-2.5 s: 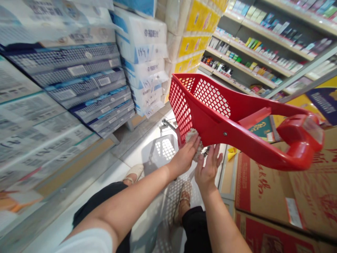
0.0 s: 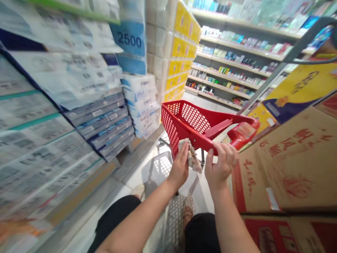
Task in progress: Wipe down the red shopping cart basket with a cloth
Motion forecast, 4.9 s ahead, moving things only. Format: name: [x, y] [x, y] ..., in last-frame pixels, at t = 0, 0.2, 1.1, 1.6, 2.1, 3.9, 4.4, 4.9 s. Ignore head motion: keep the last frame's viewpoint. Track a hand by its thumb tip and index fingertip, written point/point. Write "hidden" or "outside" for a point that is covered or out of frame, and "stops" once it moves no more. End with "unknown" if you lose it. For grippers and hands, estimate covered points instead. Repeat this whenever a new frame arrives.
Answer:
red shopping cart: [197, 134] [207, 138] [219, 172] [196, 187] [193, 192] [198, 188] [195, 193] [200, 199]
grayish-white cloth: [191, 154] [200, 156] [225, 165] [176, 189] [158, 205] [200, 175] [194, 132] [189, 145]
left hand: [186, 160]/[189, 146] [194, 159]/[193, 141] [200, 173]/[201, 164] [167, 184]/[166, 168] [133, 197]/[149, 176] [207, 225]/[202, 205] [183, 215]/[190, 194] [180, 231]/[191, 213]
right hand: [212, 152]/[214, 143] [217, 160]/[215, 149] [228, 185]/[224, 159] [173, 184]/[174, 166] [152, 197]/[157, 186] [186, 157]/[188, 145] [213, 115]/[205, 103] [184, 142]/[181, 135]

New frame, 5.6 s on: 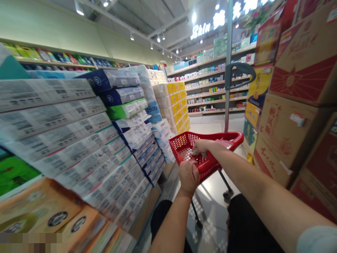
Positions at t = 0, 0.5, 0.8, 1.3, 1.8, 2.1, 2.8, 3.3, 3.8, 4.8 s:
red shopping cart: [201, 155] [199, 155] [200, 156] [199, 154] [198, 156] [197, 155] [197, 156] [196, 156] [196, 155] [194, 153]
grayish-white cloth: [197, 151] [195, 156] [194, 160] [193, 158] [193, 158] [192, 160] [189, 160] [186, 160] [187, 159] [193, 160]
left hand: [194, 166]/[197, 164] [190, 160]/[194, 161] [192, 161]/[194, 159] [190, 161]/[193, 162] [189, 162]/[192, 163] [188, 161]/[191, 163] [185, 163]/[188, 164] [182, 163]/[186, 165] [181, 163]/[185, 165] [192, 166]/[191, 153]
right hand: [197, 155]/[193, 153] [193, 155]/[192, 154] [191, 156]/[195, 160] [196, 161]/[192, 157] [193, 158]/[193, 161] [194, 162]/[192, 160] [190, 160]/[190, 160] [187, 160]/[188, 162] [186, 158]/[188, 161] [191, 164]/[187, 149]

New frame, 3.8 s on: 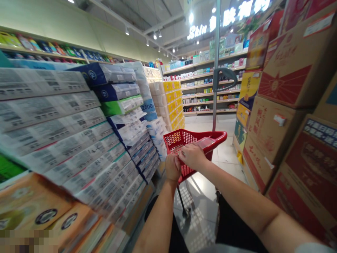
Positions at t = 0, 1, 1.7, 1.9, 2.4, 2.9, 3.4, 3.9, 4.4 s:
grayish-white cloth: [182, 155] [188, 155] [189, 156] [189, 150] [186, 158] [183, 159] [166, 163] [180, 166] [170, 163]
left hand: [176, 158]/[180, 160] [186, 160]/[186, 149] [194, 157]/[189, 149] [193, 157]/[190, 148] [190, 160]/[188, 150] [183, 163]/[182, 152] [161, 161]/[166, 155] [177, 160]/[179, 156] [164, 154]/[170, 153]
right hand: [181, 154]/[183, 156] [186, 159]/[182, 144] [197, 157]/[195, 147] stops

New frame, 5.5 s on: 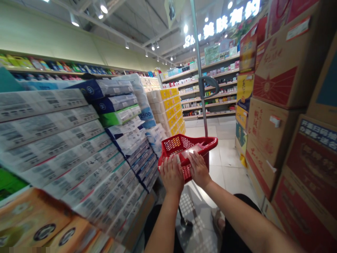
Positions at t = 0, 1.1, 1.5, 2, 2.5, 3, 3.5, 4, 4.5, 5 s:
grayish-white cloth: [177, 160] [179, 168] [179, 163] [177, 169] [180, 165] [178, 169] [180, 164] [175, 166] [178, 171] [182, 163]
left hand: [181, 166]/[179, 156] [177, 167]/[177, 159] [179, 167]/[177, 159] [176, 165]/[176, 160] [180, 167]/[178, 159] [178, 168]/[176, 160] [180, 170]/[179, 159] [175, 172]/[174, 161] [177, 168]/[176, 160] [183, 167]/[181, 158]

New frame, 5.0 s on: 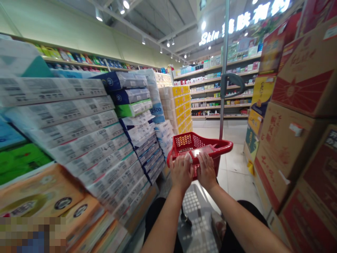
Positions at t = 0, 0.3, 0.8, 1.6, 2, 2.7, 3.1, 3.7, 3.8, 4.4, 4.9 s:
grayish-white cloth: [189, 160] [191, 158] [188, 158] [177, 169] [179, 169] [190, 156] [199, 149] [200, 154] [202, 155] [203, 155] [200, 154]
left hand: [190, 164]/[189, 155] [192, 163]/[190, 153] [191, 161]/[189, 152] [169, 164]/[173, 157] [175, 164]/[177, 156] [190, 162]/[192, 152] [197, 152]/[202, 145] [190, 153]/[189, 148] stops
right hand: [200, 165]/[197, 155] [199, 165]/[198, 155] [197, 165]/[195, 155] [199, 167]/[196, 155] [198, 167]/[196, 155] [195, 168]/[195, 156] [200, 156]/[199, 148] [199, 158]/[195, 151] [200, 159]/[198, 151] [201, 158]/[198, 151] [199, 156]/[195, 150]

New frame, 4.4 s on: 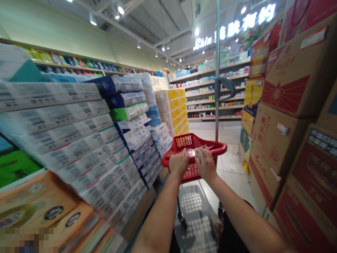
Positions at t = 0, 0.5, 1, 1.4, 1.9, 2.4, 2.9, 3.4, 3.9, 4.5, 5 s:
grayish-white cloth: [199, 156] [195, 155] [198, 156] [201, 155] [200, 156] [203, 152] [204, 157] [207, 158] stops
left hand: [186, 154]/[185, 149] [186, 154]/[185, 149] [190, 155]/[188, 149] [190, 156]/[188, 150] [190, 156]/[188, 150] [190, 156]/[188, 150] [191, 157]/[189, 150] [191, 158]/[189, 151] [189, 158]/[187, 151] stops
right hand: [197, 159]/[194, 152] [195, 157]/[191, 152] [195, 160]/[192, 154] [198, 160]/[196, 154] [199, 158]/[197, 153] [202, 155]/[200, 151] [202, 156]/[201, 152] [207, 155]/[205, 151] [208, 159]/[206, 153] stops

